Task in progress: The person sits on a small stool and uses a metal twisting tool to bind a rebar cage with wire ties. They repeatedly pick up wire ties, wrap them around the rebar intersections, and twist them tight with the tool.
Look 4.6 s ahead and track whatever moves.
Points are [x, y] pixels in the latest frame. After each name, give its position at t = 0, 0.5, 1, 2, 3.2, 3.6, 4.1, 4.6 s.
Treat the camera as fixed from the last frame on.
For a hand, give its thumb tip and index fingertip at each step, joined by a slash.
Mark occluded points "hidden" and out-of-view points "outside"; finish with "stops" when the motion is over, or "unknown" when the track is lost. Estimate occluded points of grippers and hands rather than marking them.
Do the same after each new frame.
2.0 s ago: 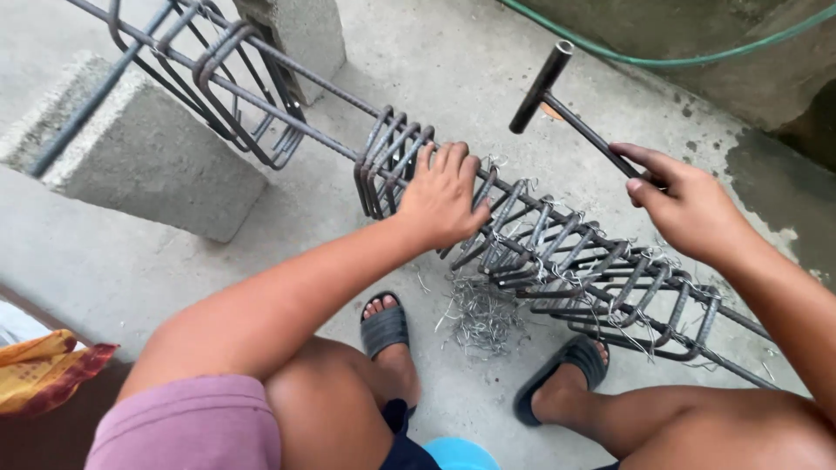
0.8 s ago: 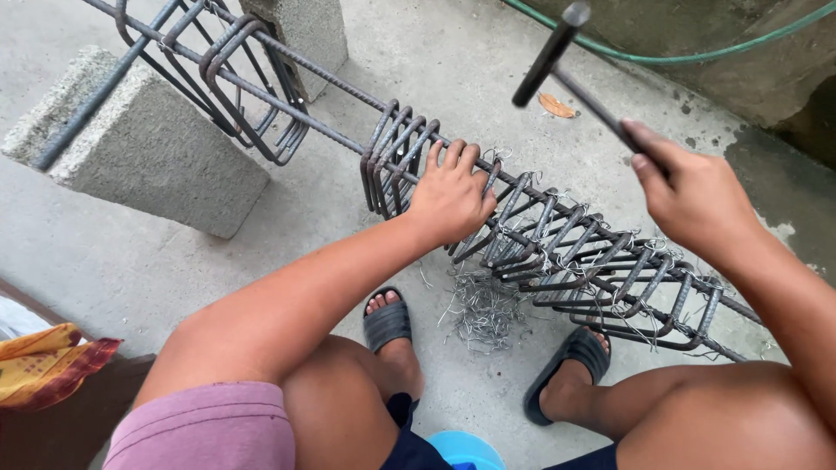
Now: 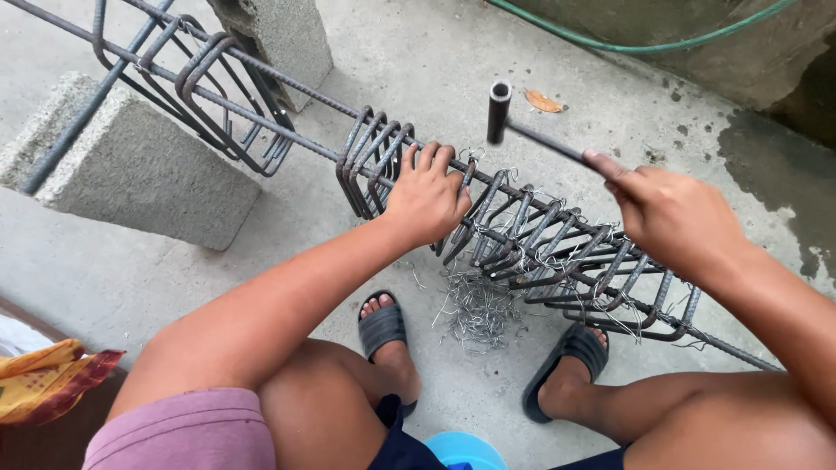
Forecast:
T-shaped metal twisting tool: [530, 134] [546, 87] [555, 103] [562, 92] [613, 145] [560, 166] [487, 162] [465, 147]
left hand: [465, 189]/[449, 187] [465, 189]/[450, 185] [466, 190]/[448, 187] [464, 187]/[448, 182] [457, 178]/[432, 191] [457, 179]/[440, 190] stops
right hand: [614, 182]/[590, 149] [625, 165]/[607, 125] [619, 184]/[598, 143] [621, 177]/[607, 132] [700, 213]/[697, 203] [632, 225]/[604, 184] [567, 199]/[530, 175] [569, 188]/[520, 163]

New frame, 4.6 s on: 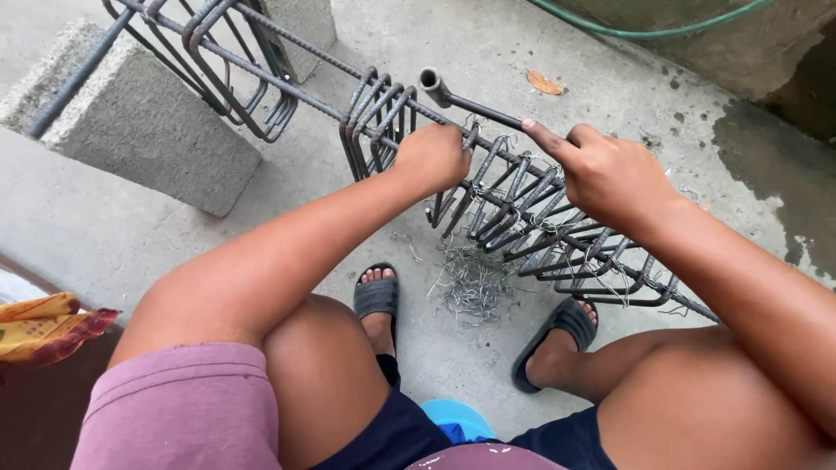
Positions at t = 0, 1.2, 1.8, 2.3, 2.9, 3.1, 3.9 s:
T-shaped metal twisting tool: [475, 108] [501, 115] [582, 45] [574, 96] [554, 92] [561, 106] [670, 77]
left hand: [466, 152]/[445, 161] [468, 151]/[446, 161] [467, 150]/[436, 165] [462, 213]/[435, 211] [467, 200]/[457, 202] [470, 202]/[458, 204] [506, 127]/[504, 126]
right hand: [574, 152]/[528, 125] [584, 155]/[554, 132] [659, 141]/[649, 90] [646, 174]/[629, 132] [624, 163]/[600, 125] [613, 158]/[595, 127] [700, 153]/[689, 126]

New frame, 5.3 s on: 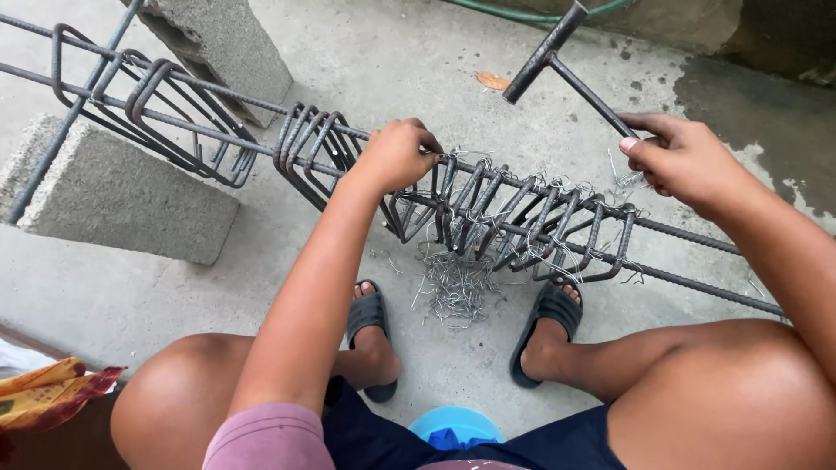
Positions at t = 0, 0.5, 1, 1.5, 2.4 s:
T-shaped metal twisting tool: [571, 78] [567, 81] [551, 97] [409, 180] [385, 208]
left hand: [430, 160]/[435, 157] [414, 166]/[398, 167] [418, 163]/[404, 167] [383, 234]/[382, 225] [397, 246]/[394, 226]
right hand: [629, 147]/[618, 123] [632, 148]/[621, 126] [623, 157]/[606, 133] [507, 206]/[485, 186] [479, 207]/[455, 195]

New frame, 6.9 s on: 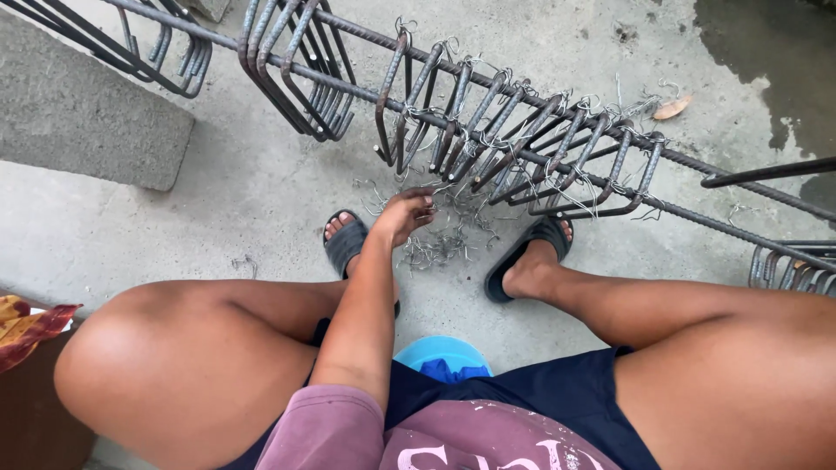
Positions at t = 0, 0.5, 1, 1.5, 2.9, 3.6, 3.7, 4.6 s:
T-shaped metal twisting tool: hidden hidden [774, 147] [813, 139] [591, 117] [747, 3] [717, 19] [626, 110]
thin bent wire tie: [434, 193] [428, 209] [451, 197] [514, 163] [515, 37] [573, 34] [586, 45] [551, 142]
left hand: [433, 200]/[433, 190] [425, 206]/[425, 208] [451, 270]/[446, 281] [508, 153]/[516, 156] [496, 10]/[502, 66] [552, 58]/[550, 59] [566, 71]/[566, 67] [554, 156]/[516, 185]

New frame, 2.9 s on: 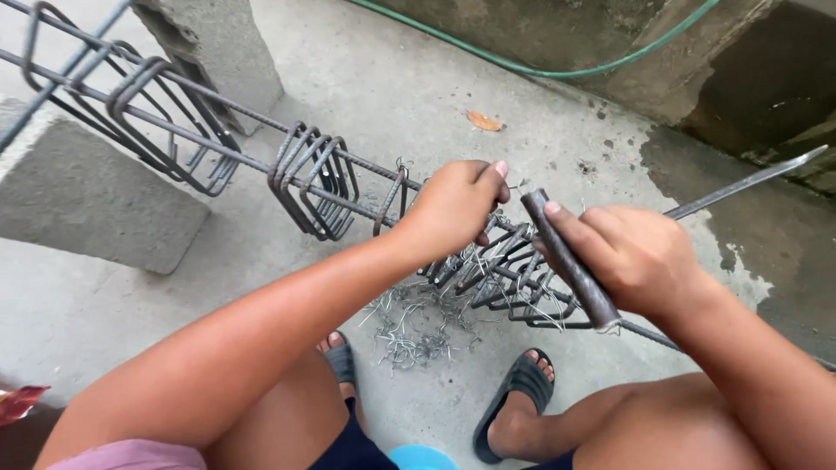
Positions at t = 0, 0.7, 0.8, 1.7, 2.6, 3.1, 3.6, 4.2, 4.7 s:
T-shaped metal twisting tool: [575, 258] [679, 200] [661, 207] [601, 257] [607, 257] [587, 284] [585, 245] [593, 260] [578, 334]
thin bent wire tie: [515, 187] [561, 201] [570, 210] [545, 274] [563, 281] [541, 305] [535, 246] [542, 256] hidden
left hand: [501, 168]/[503, 204] [547, 220]/[544, 217] [557, 230]/[556, 225] [548, 289]/[515, 303] [568, 303]/[533, 311] [545, 323]/[493, 337] [524, 252]/[479, 262] [537, 277]/[516, 286] [519, 389]/[509, 395]
right hand: [545, 234]/[554, 205] [623, 194]/[634, 144] [610, 206]/[614, 151] [565, 270]/[539, 230] [570, 271]/[544, 230] [551, 292]/[522, 262] [550, 249]/[540, 208] [555, 267]/[536, 223] [553, 355]/[518, 345]

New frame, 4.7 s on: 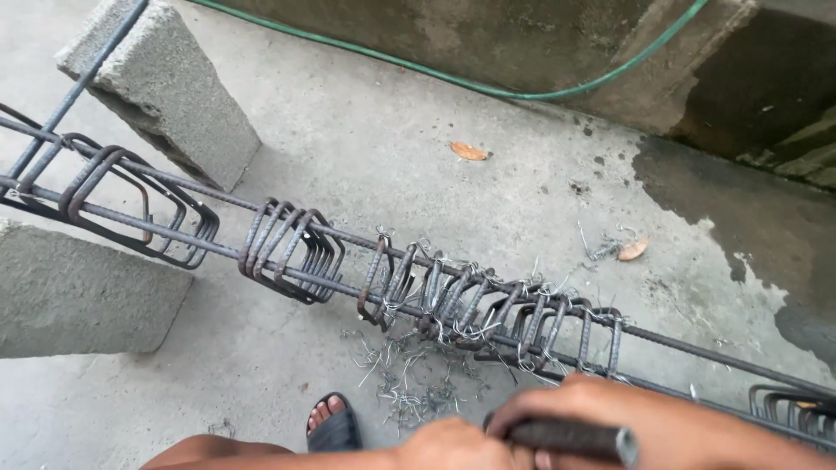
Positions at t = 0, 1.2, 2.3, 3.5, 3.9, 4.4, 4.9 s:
T-shaped metal twisting tool: [564, 437] [661, 381] [683, 464] [644, 445] [631, 446] [634, 421] [617, 370]
thin bent wire tie: hidden [538, 342] [523, 406] [506, 392] [502, 400] stops
left hand: outside [507, 370]/[479, 392] [504, 442]/outside [486, 424]/[454, 458] [489, 435]/[458, 468] [486, 428]/[458, 461] [487, 437]/[452, 453]
right hand: [538, 468]/[501, 450] [619, 392]/[610, 332] [627, 468]/[593, 410] [595, 451]/[557, 398] [583, 446]/[544, 399] [592, 432]/[552, 396] [590, 390]/[552, 376]

